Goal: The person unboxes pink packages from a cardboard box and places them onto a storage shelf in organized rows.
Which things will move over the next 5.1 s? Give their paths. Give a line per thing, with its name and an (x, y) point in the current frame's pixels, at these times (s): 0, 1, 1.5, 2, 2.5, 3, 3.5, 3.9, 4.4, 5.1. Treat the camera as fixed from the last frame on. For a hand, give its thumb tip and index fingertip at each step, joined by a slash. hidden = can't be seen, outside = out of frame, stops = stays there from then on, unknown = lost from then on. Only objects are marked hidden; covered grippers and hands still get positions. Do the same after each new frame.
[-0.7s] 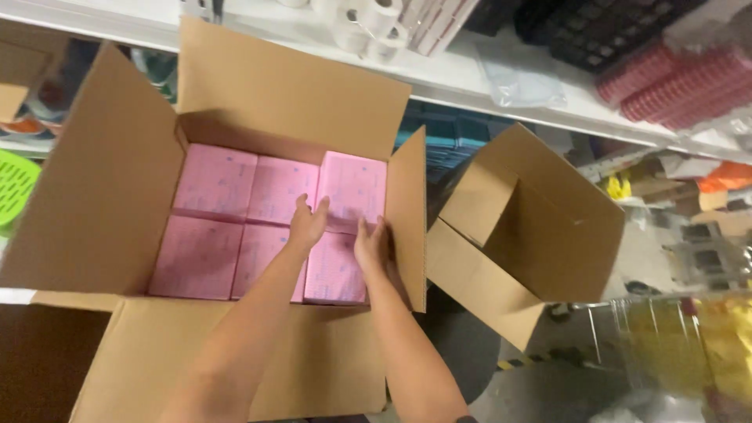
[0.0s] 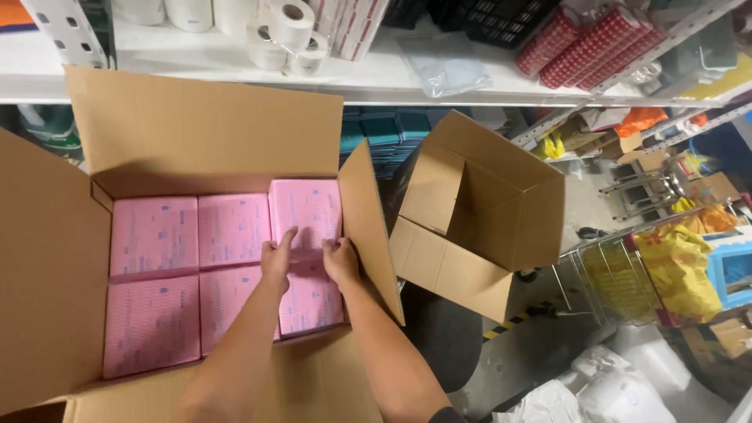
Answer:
pink Kuraflex cloth package: (305, 216) (265, 232) (223, 280) outside hidden outside outside outside hidden hidden
left hand: (295, 232)/(283, 245) (247, 284)/(212, 234) (244, 365)/(213, 333) outside outside outside outside outside outside outside
right hand: (324, 240)/(337, 240) (323, 223)/(310, 222) (273, 254)/(268, 242) outside outside outside outside outside outside outside

